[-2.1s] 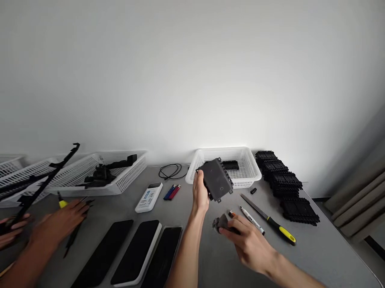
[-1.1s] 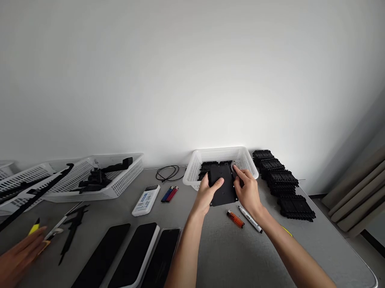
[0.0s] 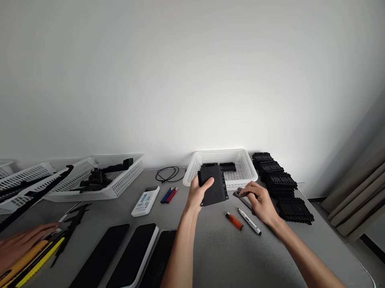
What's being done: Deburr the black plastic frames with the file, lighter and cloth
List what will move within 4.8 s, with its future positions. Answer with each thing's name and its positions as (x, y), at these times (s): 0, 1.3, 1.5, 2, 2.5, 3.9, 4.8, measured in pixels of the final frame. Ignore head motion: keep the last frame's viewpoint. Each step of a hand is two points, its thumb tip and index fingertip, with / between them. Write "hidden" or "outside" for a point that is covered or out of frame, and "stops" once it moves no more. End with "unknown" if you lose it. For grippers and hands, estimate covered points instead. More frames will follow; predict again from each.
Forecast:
black plastic frame: (213, 185) (224, 179) (218, 176) stops
gray cloth: (242, 194) (235, 240) stops
white marker pen: (249, 222) (249, 222) (249, 222) (246, 212) (246, 172) (239, 182) (240, 183)
right hand: (248, 195)/(237, 198) (235, 179)/(233, 173) (238, 200)/(237, 196) (247, 212)/(242, 210) (235, 181)/(237, 186) (229, 182)/(227, 179) (229, 182)/(226, 181)

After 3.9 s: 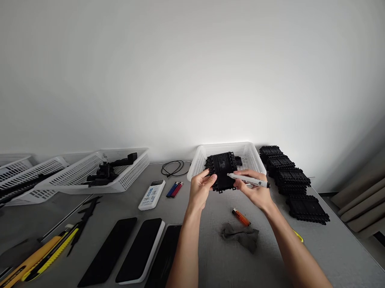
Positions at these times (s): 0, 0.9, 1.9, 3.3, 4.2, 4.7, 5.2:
black plastic frame: (223, 172) (223, 174) (234, 178) (245, 225) (232, 171) stops
white marker pen: (248, 180) (249, 182) (253, 179) hidden (266, 217) stops
left hand: (218, 174)/(212, 168) (220, 176)/(214, 169) (230, 181)/(225, 172) (242, 220)/(246, 211) unknown
right hand: (236, 180)/(234, 176) (237, 180)/(233, 178) (245, 176)/(241, 166) (253, 202)/(249, 205) (237, 169)/(239, 167) unknown

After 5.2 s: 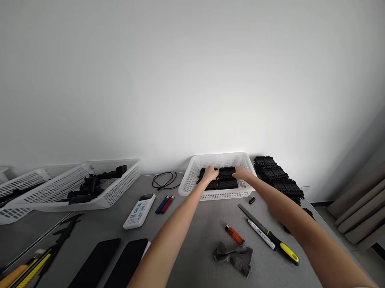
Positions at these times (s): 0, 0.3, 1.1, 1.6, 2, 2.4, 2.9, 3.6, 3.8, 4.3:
black plastic frame: (307, 214) (307, 214) (307, 214) (252, 199) (225, 184) (226, 183) (228, 186) (229, 183) (227, 181) (234, 182)
orange lighter: (235, 234) (235, 234) (235, 234) (235, 234) (235, 234) (233, 225) (253, 187) (253, 180) (259, 179) (223, 208)
left hand: (221, 167)/(219, 166) (211, 198)/(211, 191) (199, 249)/(197, 239) (239, 218)/(238, 205) (211, 191)/(209, 183) (208, 190)/(208, 181) (209, 191)/(210, 181) (215, 193)/(213, 182) (214, 190)/(213, 180) (217, 193)/(220, 183)
right hand: (230, 174)/(232, 171) (254, 224)/(250, 211) (302, 231)/(291, 223) (250, 231)/(236, 222) (236, 230)/(231, 223) (233, 228)/(230, 228) (245, 184)/(248, 190) (244, 178)/(244, 181) (254, 179)/(250, 184) (223, 201)/(225, 210)

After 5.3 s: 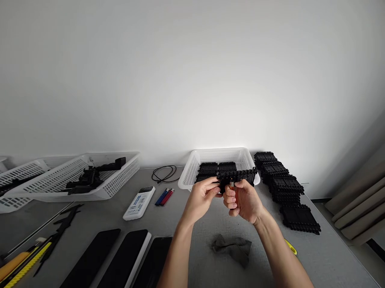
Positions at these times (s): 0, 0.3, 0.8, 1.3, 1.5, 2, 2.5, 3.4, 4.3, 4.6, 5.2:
black plastic frame: (237, 178) (233, 177) (230, 178) (234, 177) (238, 178) (226, 166) (234, 177) (236, 176) (234, 177) (235, 177) (222, 170)
orange lighter: (232, 190) (239, 187) (252, 183) (235, 189) (230, 193) (256, 172) (257, 173) (241, 186) (245, 183) (239, 186) (252, 178)
left hand: (222, 187)/(225, 179) (218, 185)/(216, 176) (215, 184)/(212, 176) (220, 186)/(220, 177) (221, 187)/(227, 179) (218, 178)/(215, 171) (221, 179)/(223, 172) (228, 187)/(229, 175) (226, 186)/(227, 175) (227, 188)/(230, 177) (220, 181)/(216, 174)
right hand: (234, 187)/(235, 194) (241, 183)/(241, 190) (252, 176)/(252, 185) (237, 185)/(238, 193) (230, 188)/(231, 197) (243, 170)/(249, 170) (243, 171)/(251, 178) (237, 181)/(239, 190) (244, 176)/(244, 185) (238, 180)/(238, 189) (240, 174)/(243, 174)

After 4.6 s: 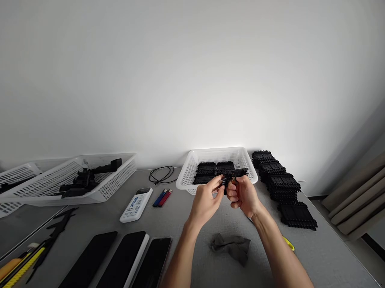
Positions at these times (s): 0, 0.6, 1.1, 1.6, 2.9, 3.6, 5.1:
black plastic frame: (232, 176) (219, 170) (229, 179) (228, 177) (226, 178) (230, 176) (227, 182)
orange lighter: (234, 185) (248, 175) (257, 171) (230, 188) (241, 182) (230, 188) hidden
left hand: (225, 187)/(227, 176) (217, 180)/(213, 174) (219, 181)/(219, 174) (218, 180)/(216, 182) (214, 181)/(210, 186) (219, 183)/(219, 186) (219, 181)/(221, 176)
right hand: (235, 179)/(235, 188) (237, 173)/(240, 173) (243, 172)/(245, 175) (231, 183)/(234, 198) (243, 178)/(244, 186) (232, 185)/(234, 193) unknown

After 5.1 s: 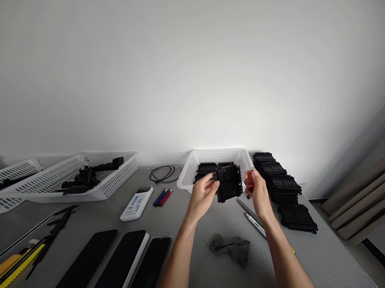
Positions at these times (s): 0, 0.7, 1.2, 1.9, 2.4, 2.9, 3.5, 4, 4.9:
black plastic frame: (229, 182) (233, 178) (230, 177) (222, 173) (227, 171) (228, 169) (237, 173) (232, 171) (224, 169)
orange lighter: hidden (234, 187) (239, 184) (247, 187) (255, 172) (254, 176) (228, 191) (238, 191) (240, 186)
left hand: (221, 181)/(222, 176) (229, 186)/(229, 176) (225, 185)/(225, 176) (212, 177)/(212, 168) (203, 171)/(214, 168) (217, 177)/(215, 170) (224, 183)/(223, 177) (220, 181)/(218, 175) (213, 178)/(211, 173)

